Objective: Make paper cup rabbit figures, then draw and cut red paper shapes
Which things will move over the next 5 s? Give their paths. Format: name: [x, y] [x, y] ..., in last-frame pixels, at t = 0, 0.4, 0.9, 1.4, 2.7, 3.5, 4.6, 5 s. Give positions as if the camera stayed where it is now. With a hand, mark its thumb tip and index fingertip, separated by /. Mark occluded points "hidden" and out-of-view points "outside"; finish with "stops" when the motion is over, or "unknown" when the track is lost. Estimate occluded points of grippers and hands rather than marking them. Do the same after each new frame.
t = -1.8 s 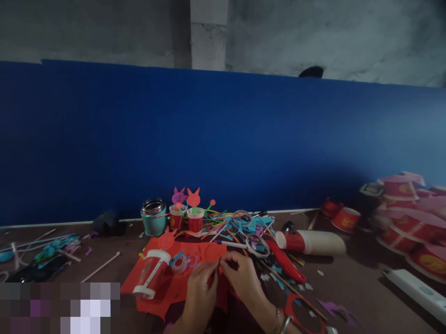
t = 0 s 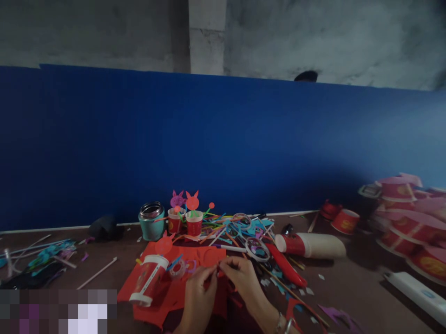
small red paper circle: [218, 267] [217, 267] [217, 269] [217, 268] [217, 270] [224, 261] [223, 261] [226, 254]
left hand: [215, 272]/[221, 269] [216, 268]/[220, 267] [215, 269]/[219, 275] [214, 267]/[215, 279] [213, 271]/[220, 276] [209, 269]/[207, 280] [218, 265]/[215, 270] [177, 261]/[166, 239]
right hand: [219, 263]/[219, 272] [220, 264]/[219, 266] [221, 269]/[219, 275] [220, 266]/[218, 273] [221, 272]/[217, 278] [225, 260]/[226, 265] [221, 260]/[222, 268] [227, 256]/[230, 259]

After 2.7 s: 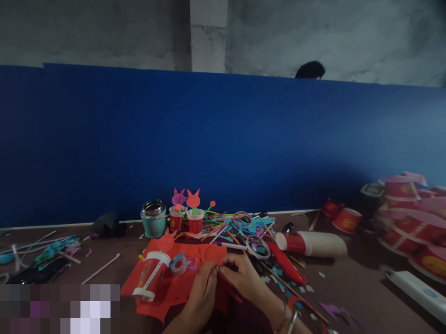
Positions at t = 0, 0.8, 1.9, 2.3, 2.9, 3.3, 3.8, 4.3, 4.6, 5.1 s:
red paper cup rabbit figure: [151, 276] [151, 276] [151, 276] [153, 270] [187, 269] [199, 276] [201, 279] [203, 281] stops
small red paper circle: [218, 267] [225, 258] [224, 258] [227, 252] [225, 248] [226, 249] [226, 250] [229, 251] [227, 249] [227, 256]
left hand: [214, 268]/[220, 272] [210, 266]/[208, 276] [219, 262]/[216, 267] [179, 257]/[168, 236] [191, 274]/[170, 251] [203, 280]/[183, 258] [205, 285]/[184, 262] [206, 286]/[186, 262] [206, 285]/[183, 262] [210, 286]/[183, 262]
right hand: [222, 269]/[218, 274] [226, 257]/[227, 262] [222, 257]/[223, 265] [228, 253]/[231, 256] [227, 248]/[226, 249] [228, 246]/[226, 244] [227, 249]/[225, 247] [227, 250]/[230, 243] [227, 251]/[230, 236] [225, 252]/[227, 258]

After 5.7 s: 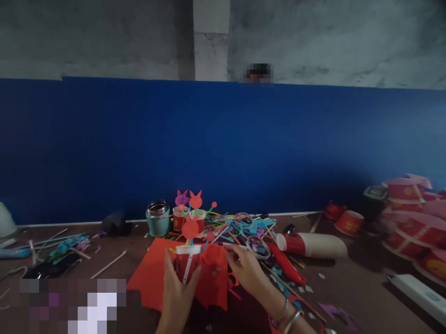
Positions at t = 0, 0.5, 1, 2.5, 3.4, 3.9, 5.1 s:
red paper cup rabbit figure: [187, 263] [190, 260] [194, 256] [189, 261] stops
large red paper sheet: [165, 273] [165, 273] [175, 274] [170, 272] stops
thin white tape roll: [259, 248] [259, 248] [259, 248] [257, 244] [244, 241] [229, 253] [224, 256]
left hand: [196, 265]/[168, 249] [190, 265]/[184, 247] [205, 264]/[209, 261] [220, 273]/[224, 277] [222, 267]/[216, 277] [222, 268]/[222, 250] [223, 264]/[222, 268]
right hand: [229, 253]/[223, 248] [242, 254]/[237, 255] [242, 256]/[239, 257] [254, 252]/[250, 257] [245, 248]/[245, 250] [232, 265]/[232, 267] [228, 267]/[226, 274]

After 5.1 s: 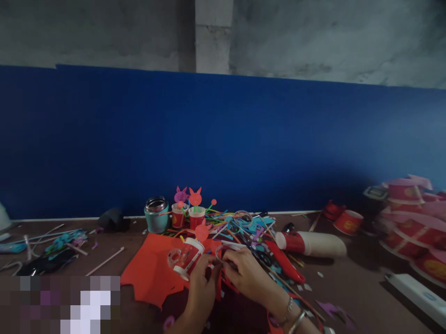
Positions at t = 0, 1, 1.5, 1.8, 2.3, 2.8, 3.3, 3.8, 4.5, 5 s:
thin white tape roll: [224, 254] [255, 247] stops
small red-handled scissors: [229, 284] [229, 284] [226, 282] [224, 281] [221, 280] [225, 273] [230, 281] stops
small red paper circle: [217, 263] [216, 266] [209, 277] hidden hidden hidden [224, 265] [222, 260] [221, 265] [221, 260]
left hand: [222, 261]/[221, 266] [208, 251]/[219, 260] [203, 250]/[215, 246] [201, 250]/[215, 245] [203, 251]/[214, 244] [214, 252]/[225, 256] [223, 262]/[222, 276] [221, 260]/[220, 272] [224, 263]/[222, 275] [219, 259]/[218, 269]
right hand: [228, 265]/[225, 272] [226, 255]/[227, 260] [219, 271]/[216, 276] unknown

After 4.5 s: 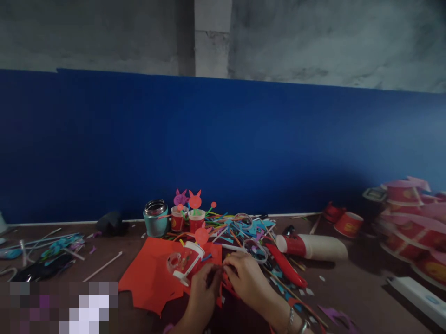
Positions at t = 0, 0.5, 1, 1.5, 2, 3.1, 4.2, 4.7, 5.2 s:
red paper cup rabbit figure: [187, 263] [187, 263] [187, 263] [193, 257] [194, 256] [216, 273] [217, 273] [217, 272] [213, 272]
small red paper circle: [222, 269] [221, 264] [224, 266] [228, 249] [225, 249] [215, 251] [214, 248] [213, 247] hidden
left hand: [224, 267]/[223, 279] [220, 263]/[219, 274] [221, 265]/[218, 271] [206, 252]/[201, 243] [196, 262]/[188, 240] [212, 286]/[213, 253] [213, 284]/[214, 255] [213, 282]/[211, 255] unknown
right hand: [228, 266]/[221, 272] [238, 258]/[233, 256] [227, 266]/[227, 271] [230, 248]/[233, 253] [226, 247]/[228, 250] [219, 250]/[220, 251] [216, 247]/[215, 250] [216, 245]/[213, 250] [231, 233]/[231, 227]

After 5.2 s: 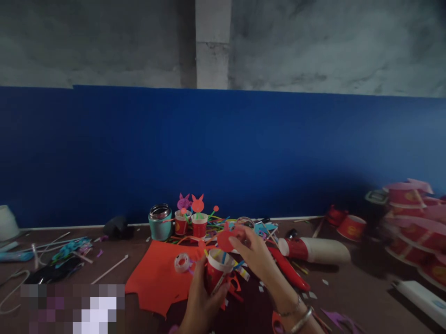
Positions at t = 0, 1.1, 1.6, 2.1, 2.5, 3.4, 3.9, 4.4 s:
red paper cup rabbit figure: [217, 274] [204, 261] [199, 254] [204, 257] [205, 257] [204, 257] [204, 257] [203, 263]
small red paper circle: hidden [218, 225] [202, 221] [215, 222] [223, 226] [223, 226] [225, 227] [224, 234]
right hand: [234, 236]/[234, 230] [225, 277]/[220, 278] [206, 267]/[207, 277] [208, 271]/[211, 277] [210, 273]/[212, 277] [210, 273]/[212, 277] [209, 272]/[211, 279] [242, 265]/[244, 275]

